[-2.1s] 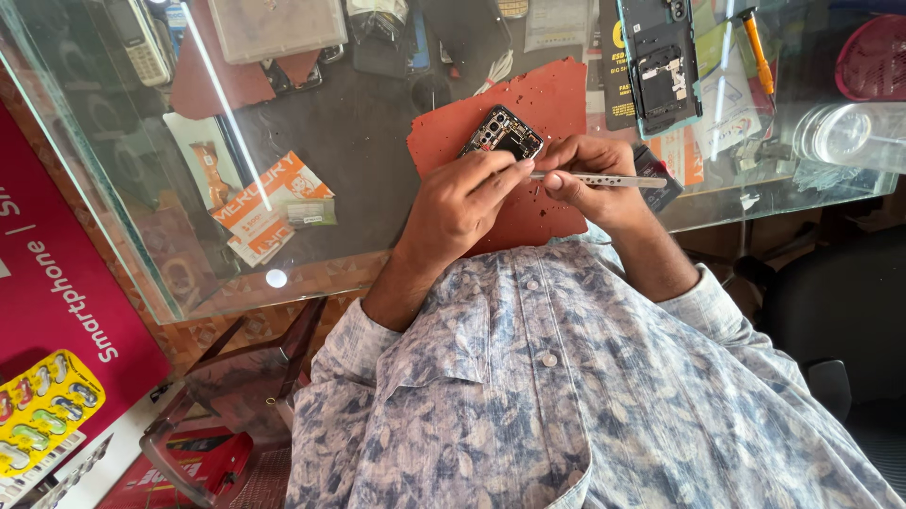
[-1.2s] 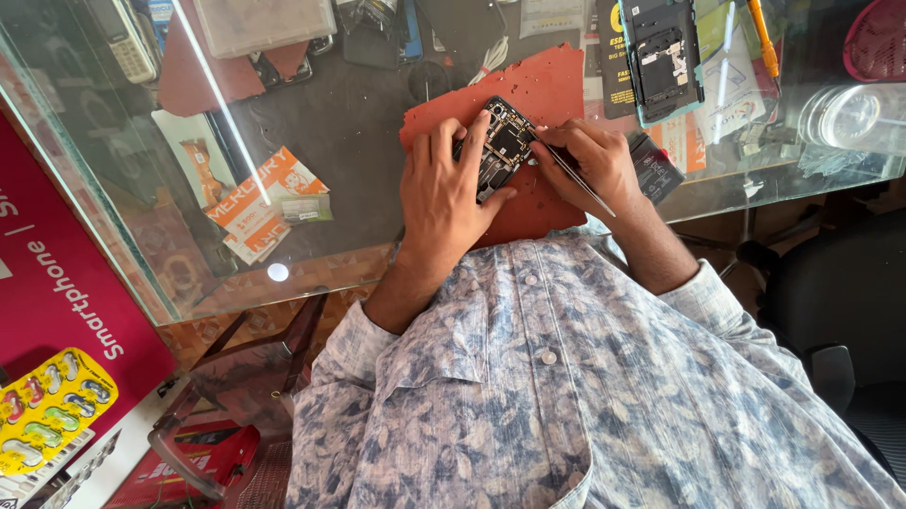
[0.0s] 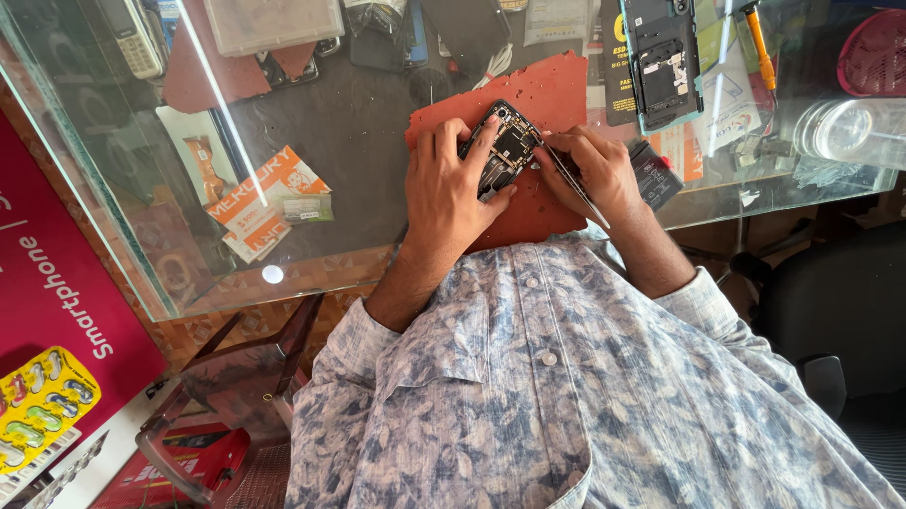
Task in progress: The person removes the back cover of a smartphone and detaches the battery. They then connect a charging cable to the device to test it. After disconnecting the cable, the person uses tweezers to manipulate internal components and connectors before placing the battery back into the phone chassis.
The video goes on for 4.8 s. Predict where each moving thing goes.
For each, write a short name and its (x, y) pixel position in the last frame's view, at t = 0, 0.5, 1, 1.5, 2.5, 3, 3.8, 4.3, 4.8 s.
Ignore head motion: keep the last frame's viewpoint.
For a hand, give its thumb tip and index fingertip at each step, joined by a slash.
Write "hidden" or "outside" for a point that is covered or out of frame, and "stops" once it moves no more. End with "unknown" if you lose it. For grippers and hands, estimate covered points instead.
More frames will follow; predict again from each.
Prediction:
opened smartphone chassis: (493, 160) (492, 159) (490, 160) (492, 165) (494, 182) (485, 175) (489, 169) (473, 168) (482, 172)
metal tweezers: (575, 184) (580, 181) (558, 175) (572, 178) (571, 170) (563, 175) (588, 197) (577, 192) (585, 185)
left hand: (507, 192)/(494, 118) (508, 192)/(494, 119) (508, 191)/(496, 119) (508, 191)/(495, 123) (508, 194)/(492, 133) (503, 186)/(486, 128) (507, 184)/(468, 108) (472, 132)/(438, 84) (468, 145)/(438, 90)
right hand: (540, 153)/(551, 142) (538, 147)/(548, 138) (535, 148)/(541, 137) (532, 142)/(540, 136) (526, 140)/(540, 133) (525, 140)/(537, 135) (551, 164)/(559, 158) (553, 170)/(563, 155) (560, 147)/(564, 135)

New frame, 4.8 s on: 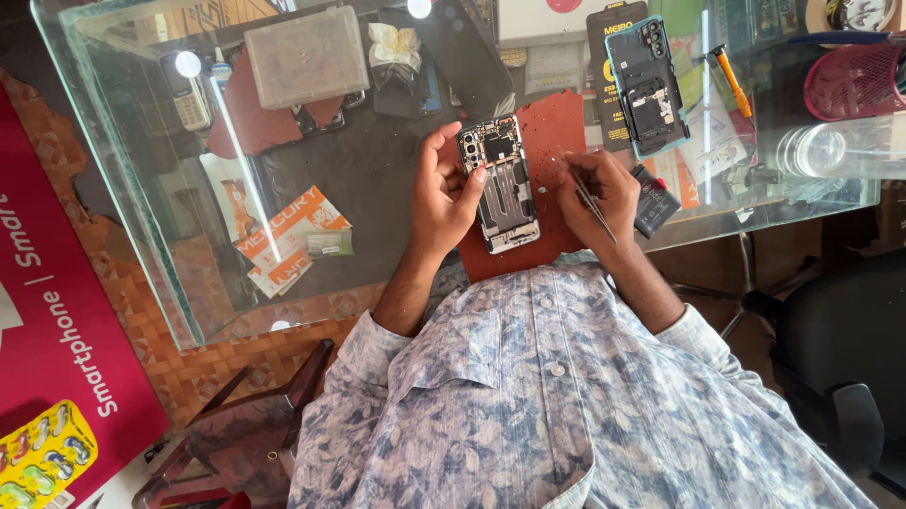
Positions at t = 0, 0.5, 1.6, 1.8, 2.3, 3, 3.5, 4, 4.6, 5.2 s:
opened smartphone chassis: (500, 184) (511, 201) (512, 185) stops
metal tweezers: (592, 204) (606, 204) (578, 218) (585, 206) (590, 212) (585, 203) (583, 197) (579, 196) (581, 200) (607, 189)
left hand: (484, 169)/(457, 123) (490, 188)/(462, 133) (517, 164)/(476, 133) (518, 166)/(479, 134) (520, 164)/(484, 128) (523, 166)/(487, 131) (523, 165)/(488, 129) (523, 165)/(488, 129) (524, 166)/(489, 128) (525, 177)/(486, 137)
right hand: (567, 171)/(570, 160) (575, 179)/(580, 165) (556, 208)/(557, 194) (565, 196)/(567, 184) (566, 198)/(574, 198) (559, 190)/(570, 192) (557, 187)/(563, 186) (553, 185)/(561, 183) (556, 184)/(563, 183) (584, 172)/(589, 173)

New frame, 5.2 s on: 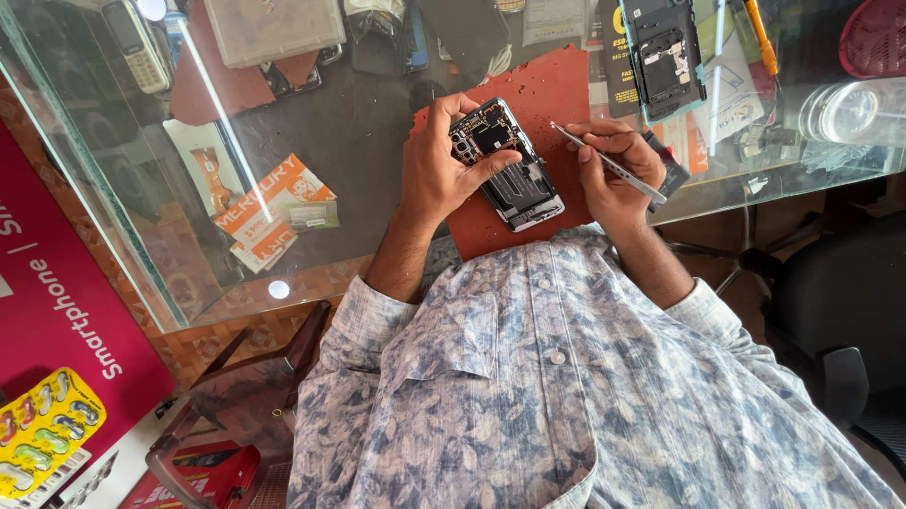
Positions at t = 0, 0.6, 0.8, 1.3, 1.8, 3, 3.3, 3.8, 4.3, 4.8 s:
opened smartphone chassis: (507, 164) (510, 162) (510, 162) (510, 162) (505, 149) (531, 133) (530, 130) (525, 127) (507, 139) (516, 120)
metal tweezers: (610, 164) (600, 179) (607, 176) (625, 167) (732, 108) (760, 83) stops
orange screwdriver: (762, 37) (762, 37) (762, 37) (762, 37) (762, 37) (678, 99) (640, 102) (692, 118) (680, 111) (668, 104)
black phone battery: (665, 167) (665, 167) (665, 167) (665, 167) (665, 167) (665, 167) (665, 167) (665, 167) (656, 170) (628, 134)
left hand: (520, 152)/(475, 106) (522, 170)/(527, 148) (494, 164)/(492, 160) (496, 146)/(450, 92) (505, 130)/(488, 72) (553, 170)/(533, 130) (547, 161)/(519, 98) (533, 157)/(500, 89) (500, 168)/(437, 131) (460, 169)/(434, 146)
right hand: (585, 143)/(591, 145) (571, 170)/(571, 165) (576, 168)/(578, 166) (605, 130)/(600, 127) (715, 109)/(740, 62) (665, 110)/(676, 92) (615, 111)/(680, 73) (674, 146)/(699, 106) (637, 183)/(675, 179) (622, 121)/(607, 122)

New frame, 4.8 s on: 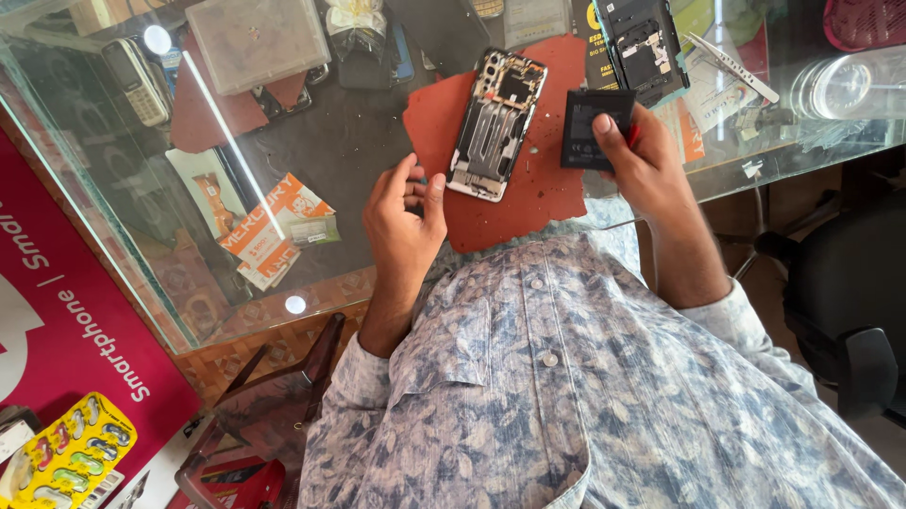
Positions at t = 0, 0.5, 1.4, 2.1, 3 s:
opened smartphone chassis: (497, 124) (518, 111) (516, 104) (513, 101) (511, 92)
orange screwdriver: (646, 96) (635, 90) (619, 85) (551, 111) (547, 125)
black phone battery: (597, 130) (590, 97) (574, 93) (511, 116) (512, 111)
red work mat: (501, 146) (509, 126) stops
left hand: (445, 176)/(418, 155) (523, 191)/(491, 150) (533, 188)/(500, 148) (529, 185)/(502, 135) (517, 158)/(478, 110)
right hand: (601, 117)/(589, 119) (602, 100)/(616, 69) (598, 93)/(615, 75) (527, 116)/(549, 105) (524, 150)/(541, 83)

